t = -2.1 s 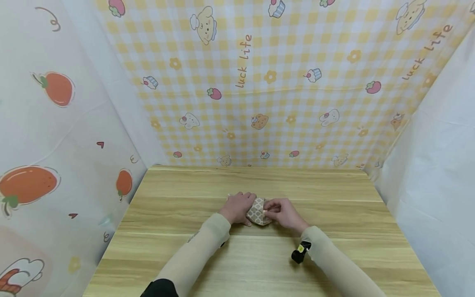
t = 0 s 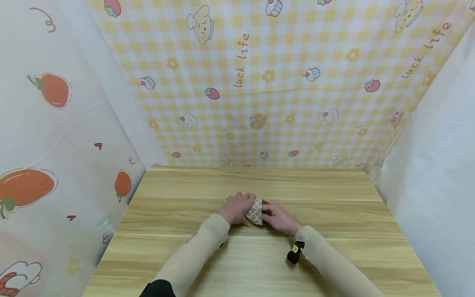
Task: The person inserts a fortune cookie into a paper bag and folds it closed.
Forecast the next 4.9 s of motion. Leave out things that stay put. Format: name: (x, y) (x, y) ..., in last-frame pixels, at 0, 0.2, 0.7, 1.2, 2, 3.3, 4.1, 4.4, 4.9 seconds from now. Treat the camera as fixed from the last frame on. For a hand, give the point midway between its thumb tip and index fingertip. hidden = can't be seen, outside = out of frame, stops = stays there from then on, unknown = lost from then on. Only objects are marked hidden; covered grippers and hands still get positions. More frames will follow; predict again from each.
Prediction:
patterned brown paper bag: (250, 210) (250, 211) (250, 211) (250, 211) (250, 213) (253, 215) (256, 216) stops
left hand: (250, 215) (250, 215) (249, 216) (250, 216) (253, 214) (253, 203) stops
right hand: (252, 216) (252, 216) (252, 216) (251, 215) (255, 211) (261, 201) (263, 204) (265, 205) (267, 205)

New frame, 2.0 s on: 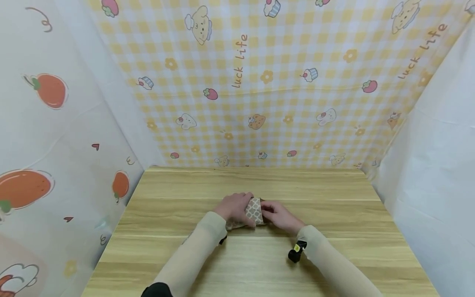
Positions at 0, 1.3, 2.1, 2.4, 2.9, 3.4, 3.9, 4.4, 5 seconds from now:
patterned brown paper bag: (249, 213) (252, 216) (254, 216) (254, 217) (256, 218) (255, 221) (257, 223) stops
left hand: (252, 214) (252, 203) (250, 204) (250, 205) (250, 203) (250, 206) (246, 208) (246, 201) (244, 207)
right hand: (254, 211) (260, 202) (262, 204) (264, 205) (266, 206) (263, 208) (264, 206) (266, 202) (269, 206)

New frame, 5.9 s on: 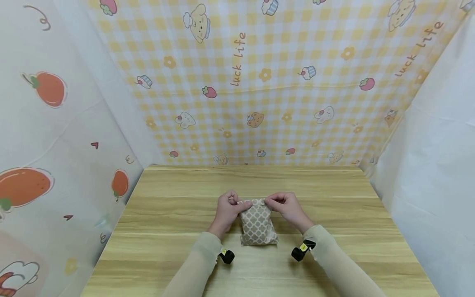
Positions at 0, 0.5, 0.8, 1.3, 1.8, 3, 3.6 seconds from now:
patterned brown paper bag: (258, 222) (255, 223) (253, 221) (254, 223) (252, 220) (252, 217) (253, 212)
left hand: (241, 204) (239, 204) (240, 198) (245, 200) (241, 195) (240, 192) (239, 188)
right hand: (263, 202) (251, 203) (250, 202) (248, 203) (250, 203) (260, 199) (262, 195)

